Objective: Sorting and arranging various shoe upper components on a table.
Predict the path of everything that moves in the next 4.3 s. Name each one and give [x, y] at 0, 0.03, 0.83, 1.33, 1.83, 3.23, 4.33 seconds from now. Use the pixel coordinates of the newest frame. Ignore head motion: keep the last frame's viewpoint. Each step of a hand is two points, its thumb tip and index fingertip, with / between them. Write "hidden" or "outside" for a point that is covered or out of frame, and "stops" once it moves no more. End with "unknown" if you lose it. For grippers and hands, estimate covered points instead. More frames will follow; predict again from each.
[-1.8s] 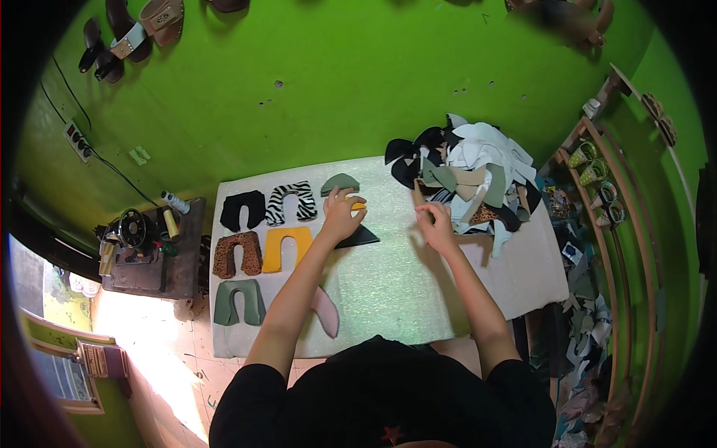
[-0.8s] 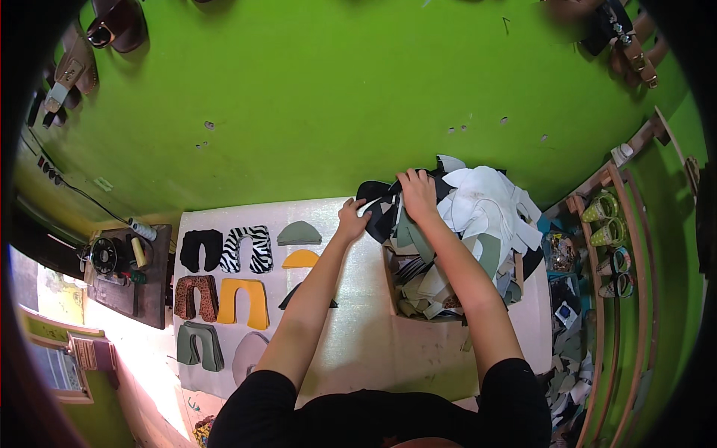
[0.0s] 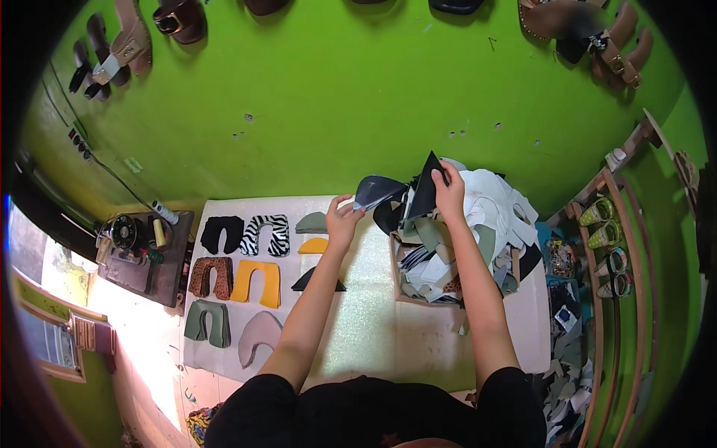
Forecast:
black half-round toe piece: [378, 189] [375, 190] [342, 286] [327, 296] [303, 293] [314, 278] [309, 280]
black half-round toe piece: [426, 188] [423, 190] [353, 277] [333, 291] [309, 289] [316, 276] [309, 279]
left hand: [362, 209]/[353, 198] [360, 211]/[351, 199] [328, 269]/[333, 261] [310, 281]/[312, 268] [290, 285]/[288, 277] [316, 293]/[316, 282] [372, 263]/[371, 251]
right hand: [430, 172]/[433, 164] [430, 174]/[432, 166] [360, 274]/[371, 259] [342, 288]/[352, 271] [324, 300]/[328, 302] [335, 288]/[332, 279] [395, 227]/[402, 213]

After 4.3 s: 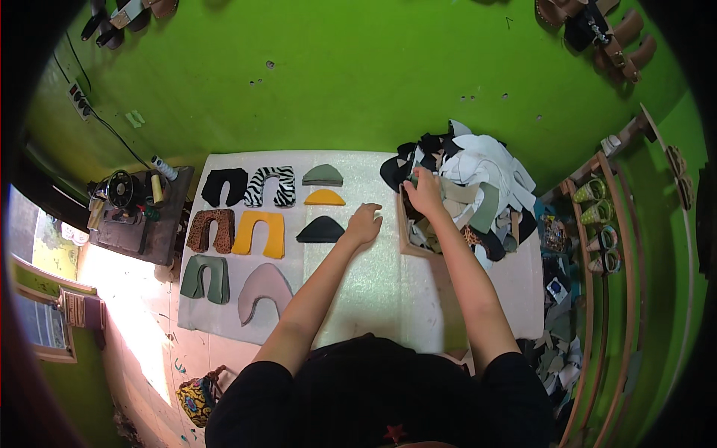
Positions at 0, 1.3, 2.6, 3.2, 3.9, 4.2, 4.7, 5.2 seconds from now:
black half-round toe piece: [392, 172] [395, 176] [385, 194] [372, 216] [356, 239] [349, 236] [332, 252] [325, 229]
black half-round toe piece: hidden [428, 151] [443, 177] [399, 226] [358, 238] [350, 237] [331, 252] [323, 227]
left hand: [381, 218]/[380, 207] [388, 181]/[381, 178] [373, 197]/[371, 195] [358, 226]/[360, 214] [343, 242]/[351, 230] [343, 242]/[348, 231] [324, 259]/[324, 244] [313, 240]/[311, 222]
right hand: [406, 183]/[414, 170] [421, 168]/[426, 165] [439, 187]/[433, 182] [390, 234]/[394, 231] [357, 247]/[378, 233] [348, 250]/[368, 235] [357, 254]/[356, 247] [346, 233]/[351, 226]

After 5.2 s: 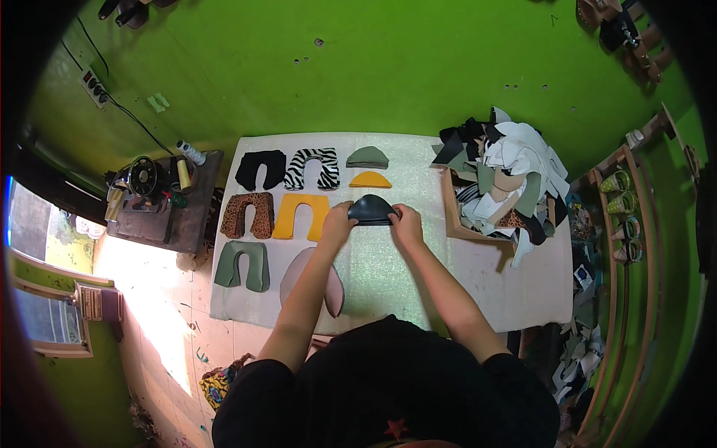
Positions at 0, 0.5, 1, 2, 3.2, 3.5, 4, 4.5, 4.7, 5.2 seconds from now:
green half-round toe piece: hidden hidden hidden [475, 176] [449, 185] [445, 195] [441, 215] [431, 233] [427, 231] [407, 234]
green half-round toe piece: hidden hidden hidden [494, 185] [506, 172] [494, 201] [465, 219] [433, 228] [427, 228] [408, 231]
left hand: [356, 222]/[354, 204] [357, 227]/[353, 209] [382, 235]/[374, 215] [482, 210]/[485, 196] [446, 189]/[435, 187] [441, 197]/[435, 197] [430, 222]/[432, 206] [442, 258]/[441, 227] [424, 248]/[418, 214] [398, 239]/[396, 220]
right hand: [390, 215]/[395, 208] [391, 220]/[396, 214] [460, 207]/[464, 199] [549, 154]/[550, 151] [503, 173]/[510, 161] [496, 188]/[498, 183] [474, 218]/[478, 221] [443, 228]/[442, 223] [436, 230]/[433, 221] [424, 226]/[420, 227]

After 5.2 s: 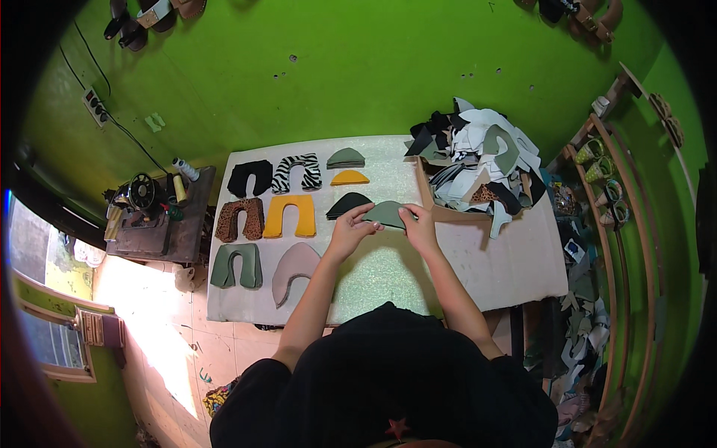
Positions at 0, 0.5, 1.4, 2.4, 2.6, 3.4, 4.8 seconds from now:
green half-round toe piece: [384, 215] [375, 225] [351, 183] [347, 155] stops
green half-round toe piece: [385, 214] [376, 224] [351, 182] [344, 156] stops
stack of glossy black U-shaped uppers: [446, 176] [446, 176] [446, 176] [446, 181] [448, 176] [450, 174] [470, 138]
left hand: [377, 222]/[374, 206] [362, 221]/[362, 218] [337, 188]/[337, 189] [393, 169]/[387, 158] [434, 184]/[432, 171] [450, 193]/[447, 180] [453, 167]/[445, 159]
right hand: [401, 210]/[398, 212] [382, 220]/[394, 230] [369, 186]/[371, 186] [465, 170]/[464, 169] [465, 177]/[465, 171] [462, 177]/[462, 172] [491, 128]/[495, 128]

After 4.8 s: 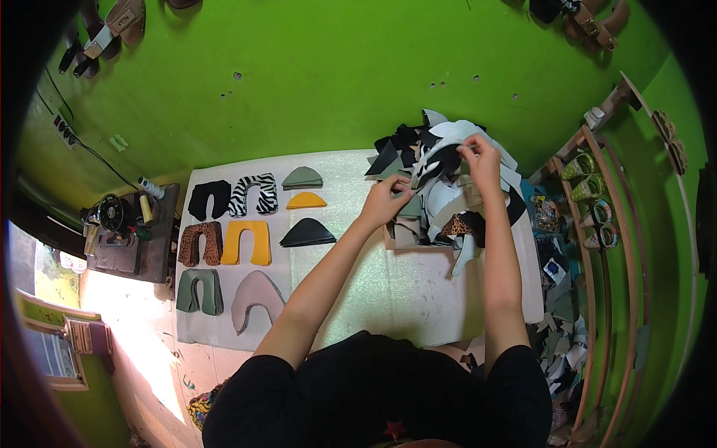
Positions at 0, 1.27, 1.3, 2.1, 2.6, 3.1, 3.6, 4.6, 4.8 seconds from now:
stack of glossy black U-shaped uppers: [435, 160] [332, 232] [330, 232] [338, 292] [350, 272] [333, 275] stops
left hand: [414, 195]/[406, 183] [336, 231]/[346, 221] [332, 232]/[341, 222] [344, 295]/[346, 309] [327, 288]/[341, 282] [305, 291]/[299, 278] [297, 297]/[297, 278] [325, 303]/[322, 280] [328, 301]/[321, 280]
right hand: [460, 148]/[465, 148] [357, 272]/[359, 263] [355, 274]/[357, 266] [350, 306]/[365, 267] [367, 287]/[396, 258] [362, 285]/[371, 267] [362, 291]/[365, 274] [348, 303]/[351, 283] [353, 306]/[354, 284]

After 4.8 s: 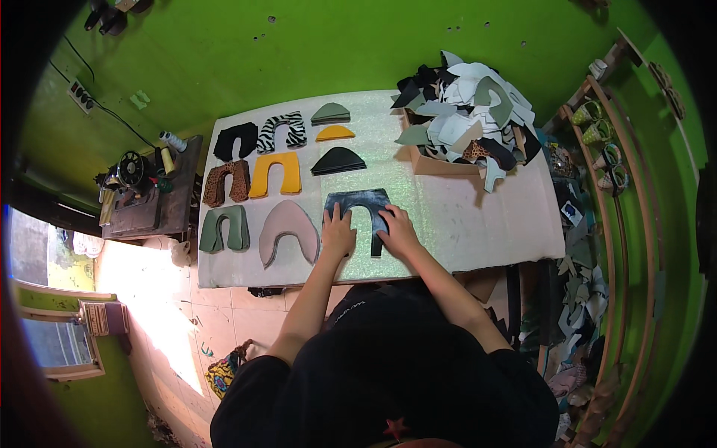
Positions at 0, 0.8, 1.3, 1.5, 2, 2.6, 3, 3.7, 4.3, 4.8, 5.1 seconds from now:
black U-shaped upper with grey backing: [531, 146] [531, 146] [527, 147] [525, 144] [544, 146] [478, 106] [508, 84] [533, 117] [529, 131] [528, 144] [531, 145]
leopard-print upper with dark backing: [476, 151] [476, 151] [484, 147] [483, 149] [492, 149] [459, 120] [440, 130] [457, 134] [471, 138] [494, 93] [504, 100]
left hand: [356, 230]/[349, 209] [478, 204]/[491, 179] [483, 166]/[494, 156] [484, 168]/[492, 160] [484, 150]/[485, 145] [446, 113]/[447, 114] [429, 128]/[431, 123] [469, 199]/[475, 168] [465, 142]/[467, 134] [475, 92]/[477, 88] [493, 102]/[493, 94]
right hand: [382, 233]/[383, 210] [520, 163]/[521, 159] [516, 154]/[531, 161] [508, 150]/[531, 162] [529, 156]/[536, 156] [498, 132]/[494, 114] [521, 116]/[517, 113] [525, 142]/[527, 134] [515, 145]/[531, 137] [529, 151]/[537, 146] [533, 156]/[537, 148]

